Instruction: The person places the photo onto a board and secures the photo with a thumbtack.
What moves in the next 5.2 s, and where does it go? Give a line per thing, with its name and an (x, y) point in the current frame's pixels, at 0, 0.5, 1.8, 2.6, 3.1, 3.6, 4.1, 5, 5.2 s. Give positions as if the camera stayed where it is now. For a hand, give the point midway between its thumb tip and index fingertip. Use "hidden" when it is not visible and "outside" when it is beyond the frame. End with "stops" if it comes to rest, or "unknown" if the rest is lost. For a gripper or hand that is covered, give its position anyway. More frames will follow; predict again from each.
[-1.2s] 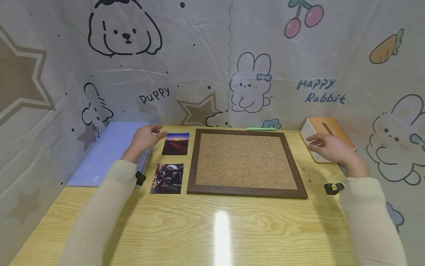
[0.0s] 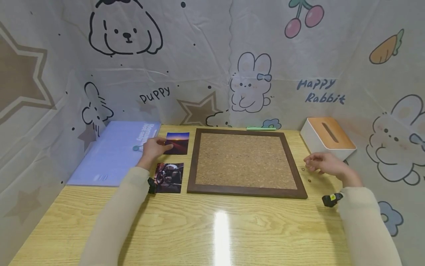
sunset landscape photo: (176, 143) (177, 143) (178, 144) (177, 142) (189, 143) (200, 148) (211, 155) (218, 161) (219, 162)
small thumbtack: (303, 169) (303, 169) (303, 169) (299, 160) (290, 154) (277, 149) (266, 151) (249, 152) (244, 151)
left hand: (170, 142) (170, 145) (168, 147) (168, 145) (179, 145) (190, 150) (201, 157) (210, 163) (211, 164)
right hand: (302, 160) (302, 166) (300, 167) (295, 159) (287, 153) (276, 149) (264, 149) (247, 151) (243, 151)

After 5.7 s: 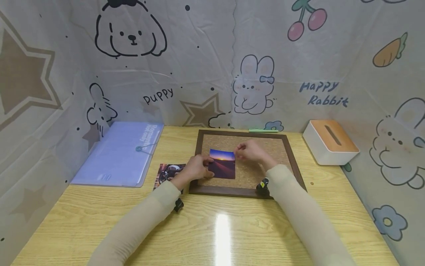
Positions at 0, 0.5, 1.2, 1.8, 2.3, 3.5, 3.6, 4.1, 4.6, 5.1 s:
small thumbtack: (236, 154) (228, 153) stops
left hand: (214, 166) (214, 166) (213, 167) (213, 167) (214, 167) (206, 160) (203, 159) (185, 155) (174, 159) (164, 165)
right hand: (235, 152) (228, 153) (226, 153) (226, 153) (227, 152) (256, 151) (258, 151) (271, 152) (286, 155) (299, 162)

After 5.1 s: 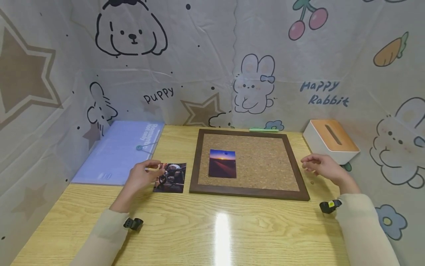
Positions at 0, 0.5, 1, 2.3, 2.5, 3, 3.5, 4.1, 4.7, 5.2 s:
car interior photo: (170, 177) (170, 177) (171, 177) (170, 172) (171, 169) (181, 160) (201, 153) (225, 155) (245, 160) (258, 165)
small thumbtack: (312, 183) (312, 183) (312, 183) (313, 182) (313, 182) (313, 172) (306, 165) (293, 158) (283, 154) (276, 154)
left hand: (164, 164) (163, 172) (163, 176) (161, 171) (162, 168) (172, 160) (190, 153) (215, 155) (236, 159) (249, 163)
right hand: (300, 161) (304, 166) (305, 167) (308, 181) (309, 180) (310, 169) (302, 162) (291, 156) (279, 152) (274, 152)

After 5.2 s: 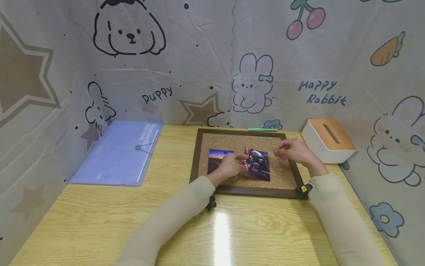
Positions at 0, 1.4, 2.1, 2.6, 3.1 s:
small thumbtack: (275, 153) (264, 157) stops
right hand: (273, 151) (263, 157) (263, 157) (264, 156) (268, 154)

